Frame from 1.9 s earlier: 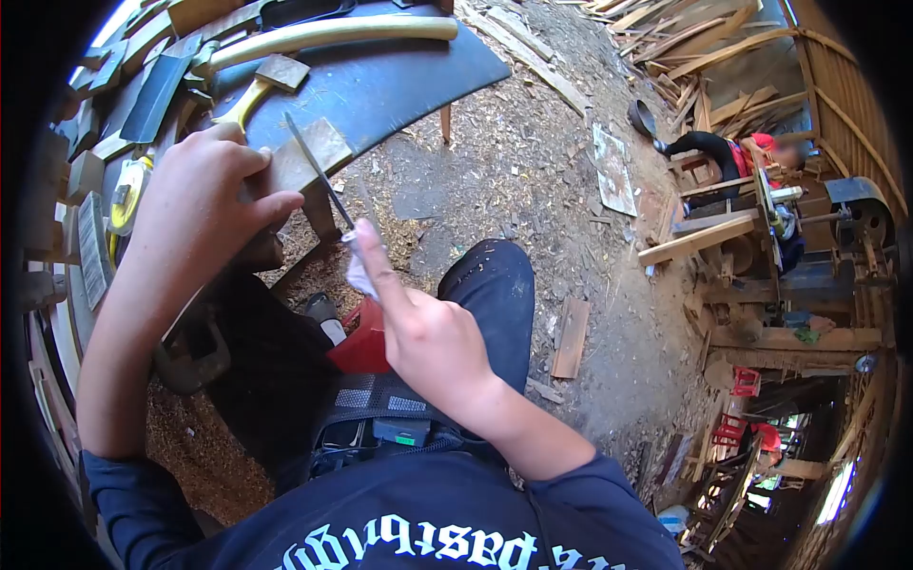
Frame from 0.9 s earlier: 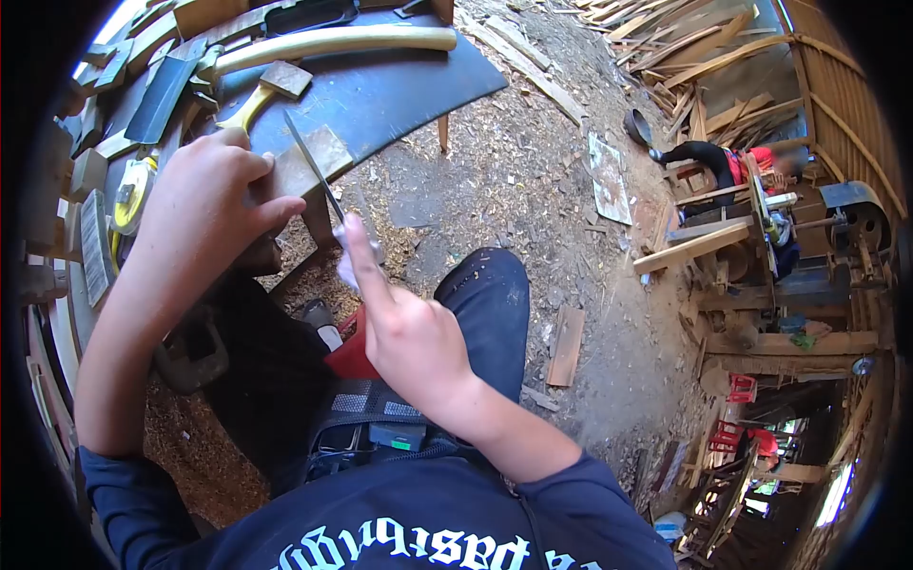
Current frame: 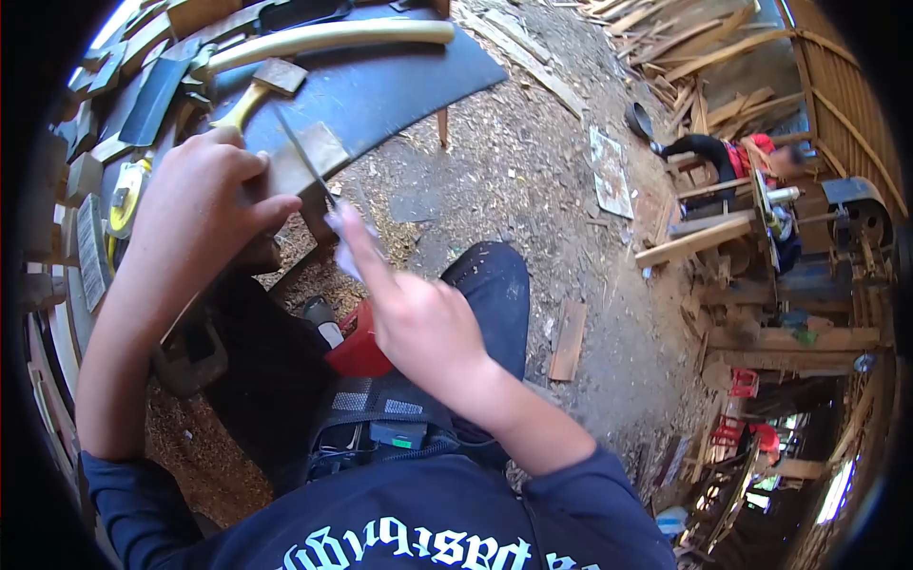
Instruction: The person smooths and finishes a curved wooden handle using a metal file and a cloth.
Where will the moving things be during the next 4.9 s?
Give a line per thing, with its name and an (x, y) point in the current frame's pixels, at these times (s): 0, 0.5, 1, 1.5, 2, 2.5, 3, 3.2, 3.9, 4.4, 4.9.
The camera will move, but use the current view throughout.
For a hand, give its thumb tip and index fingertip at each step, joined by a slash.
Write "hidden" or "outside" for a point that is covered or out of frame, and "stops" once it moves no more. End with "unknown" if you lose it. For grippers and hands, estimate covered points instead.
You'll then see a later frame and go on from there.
metal file with cloth-wrapped handle: (322, 190) (310, 167) (300, 148) (318, 180) (322, 190) (301, 151) (335, 209) (303, 154) (335, 208) (328, 196) (312, 170)
right hand: (382, 290)/(350, 203) (366, 260)/(340, 173) (355, 250)/(330, 159) (373, 285)/(345, 194) (373, 299)/(349, 203) (353, 257)/(328, 157) (393, 309)/(361, 218) (367, 258)/(331, 167) (388, 307)/(368, 216) (383, 304)/(360, 209) (365, 273)/(340, 180)

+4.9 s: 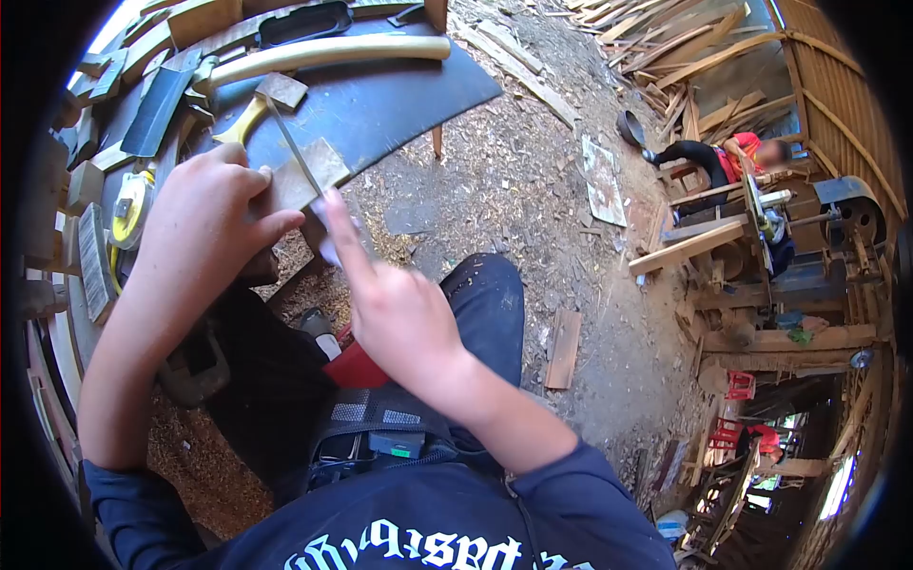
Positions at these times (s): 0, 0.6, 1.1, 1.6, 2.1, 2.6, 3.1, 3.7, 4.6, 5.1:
metal file with cloth-wrapped handle: (314, 185) (311, 179) (319, 196) (332, 216) (333, 216) (331, 212) (337, 212) (309, 178) (311, 182) (354, 247)
left hand: (278, 224)/(256, 183) (280, 224)/(259, 184) (286, 222)/(251, 199) (288, 220)/(251, 201) (287, 223)/(255, 192) (283, 222)/(250, 198) (288, 234)/(251, 218) unknown
right hand: (366, 286)/(342, 195) (359, 276)/(339, 186) (379, 301)/(348, 209) (387, 324)/(364, 233) (386, 321)/(362, 233) (380, 309)/(364, 219) (376, 295)/(351, 209) (354, 256)/(325, 178) (347, 261)/(323, 182) (411, 345)/(389, 262)

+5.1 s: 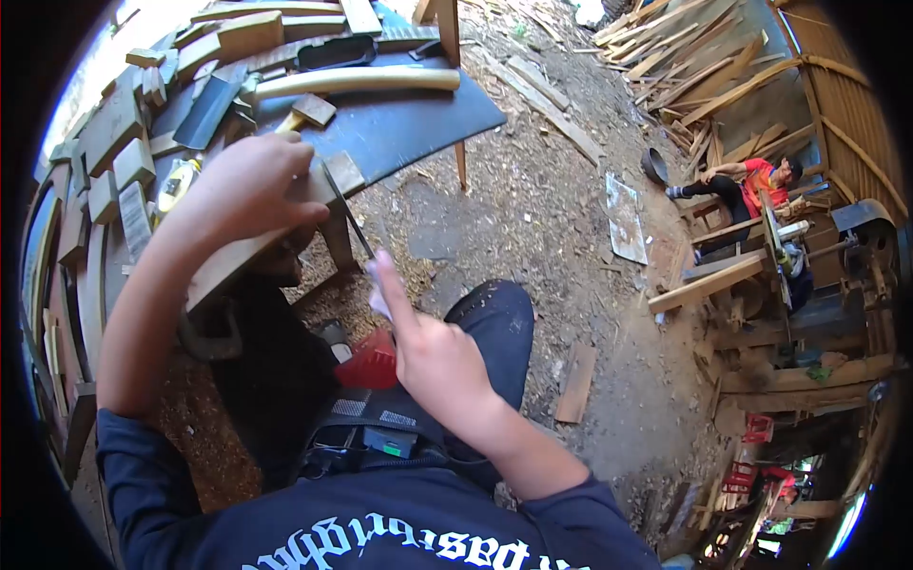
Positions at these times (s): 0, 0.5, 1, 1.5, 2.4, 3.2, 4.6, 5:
metal file with cloth-wrapped handle: (362, 242) (347, 214) (341, 187) (333, 182) (341, 201) (330, 181) (346, 202) (337, 188)
right hand: (406, 336)/(390, 256) (375, 283)/(355, 210) (378, 266)/(357, 198) (380, 254)/(351, 178) (377, 288)/(363, 214) (367, 272)/(350, 190) (374, 275)/(359, 199) (363, 260)/(347, 190)

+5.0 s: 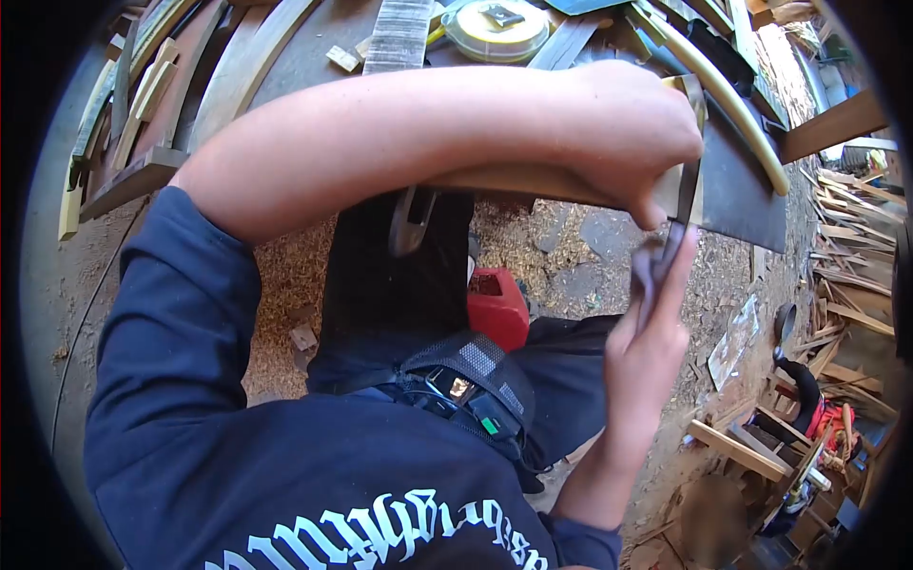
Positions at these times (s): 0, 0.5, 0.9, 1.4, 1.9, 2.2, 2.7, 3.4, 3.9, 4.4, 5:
metal file with cloth-wrapped handle: (683, 211) (695, 346) (603, 268) (593, 265) (590, 267) (589, 277) (585, 276) (587, 281) (588, 283) (587, 282) (594, 294)
yellow-handled paintbrush: (671, 84) (671, 84) (671, 84) (672, 88) (664, 118) (644, 84) outside (636, 49) (648, 66) (664, 27) (715, 149)
left hand: (643, 203)/(641, 153) (647, 214)/(636, 150) (365, 143)/(362, 117) (650, 96)/(643, 79) (692, 112)/(658, 86) (667, 76)/(653, 73) outside (653, 54)/(623, 41) (652, 70)/(624, 55) (644, 35)/(631, 23) (712, 129)/(717, 136)
right hand: (643, 290)/(697, 230) (649, 374)/(685, 357) (587, 291)/(576, 282) (582, 287)/(573, 278) (571, 288)/(564, 280) (566, 294)/(561, 289) (563, 301)/(561, 293) (566, 303)/(566, 290) (570, 306)/(564, 295) (567, 306)/(562, 299) (574, 324)/(587, 283)

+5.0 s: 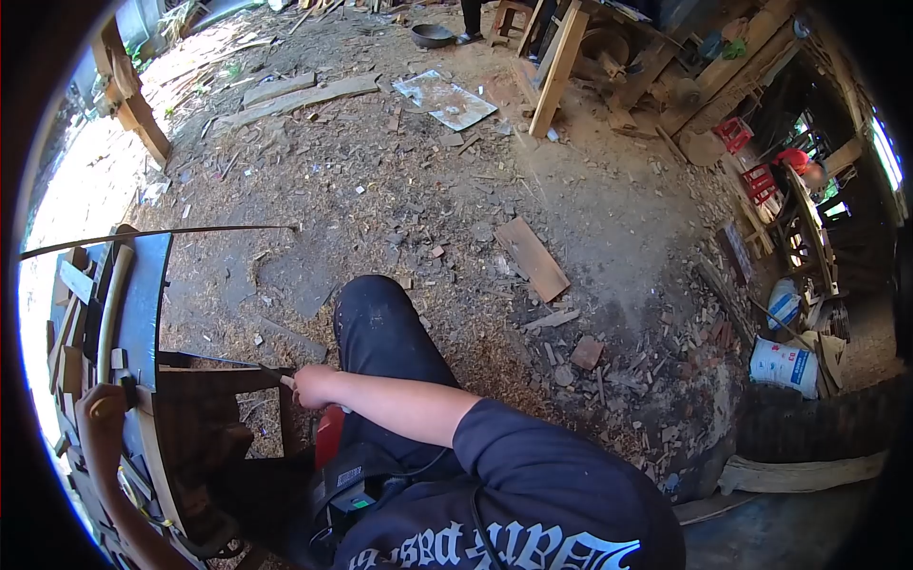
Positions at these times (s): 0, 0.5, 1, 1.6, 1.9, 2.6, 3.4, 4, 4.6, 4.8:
metal file with cloth-wrapped handle: (282, 378) (284, 378) (284, 379) (307, 410) stops
yellow-handled paintbrush: (118, 399) (112, 381) (150, 389) (129, 411) (123, 420) (112, 441) (111, 394) (123, 390) (119, 420) (141, 453)
left hand: (113, 402)/(114, 396) (110, 385)/(110, 376) (143, 393)/(141, 382) (116, 405)/(116, 400) (123, 398)/(119, 392) (119, 431)/(112, 430) (106, 380)/(112, 393) (126, 375)/(129, 396) (114, 404)/(123, 425) (135, 436)/(141, 453)
right hand: (305, 397)/(279, 380) (309, 397)/(291, 385) (306, 397)/(309, 396) (326, 416)/(333, 409) (326, 415)/(334, 405) (326, 417)/(317, 415) (333, 418)/(335, 416) stops

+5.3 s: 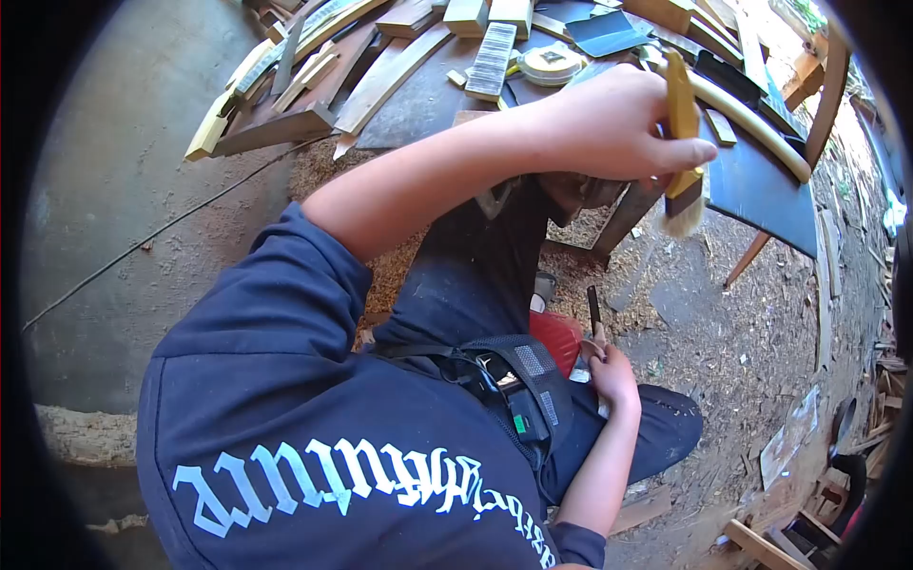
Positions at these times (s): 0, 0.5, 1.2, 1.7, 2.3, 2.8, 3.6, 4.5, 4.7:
metal file with cloth-wrapped handle: (596, 325) (599, 327) (633, 330) (699, 331) (691, 213) (692, 222) (686, 212) (686, 207) (690, 202)
yellow-handled paintbrush: (683, 150) (602, 118) (614, 29) (662, 139) (662, 132) (663, 136) (667, 136) (658, 133) (657, 132)
left hand: (702, 154)/(679, 143) (633, 128)/(616, 120) (653, 25)/(632, 44) (670, 152)/(655, 130) (663, 143)/(664, 132) (671, 154)/(680, 138) (649, 138)/(647, 131) (658, 139)/(648, 127) (657, 139)/(650, 128)
right hand: (593, 355)/(597, 356) (594, 356)/(598, 355) (615, 358)/(617, 351) (641, 389)/(670, 379) (639, 294)/(705, 245) (646, 292)/(706, 249) (667, 296)/(697, 233) (650, 299)/(698, 237) (657, 305)/(703, 236)

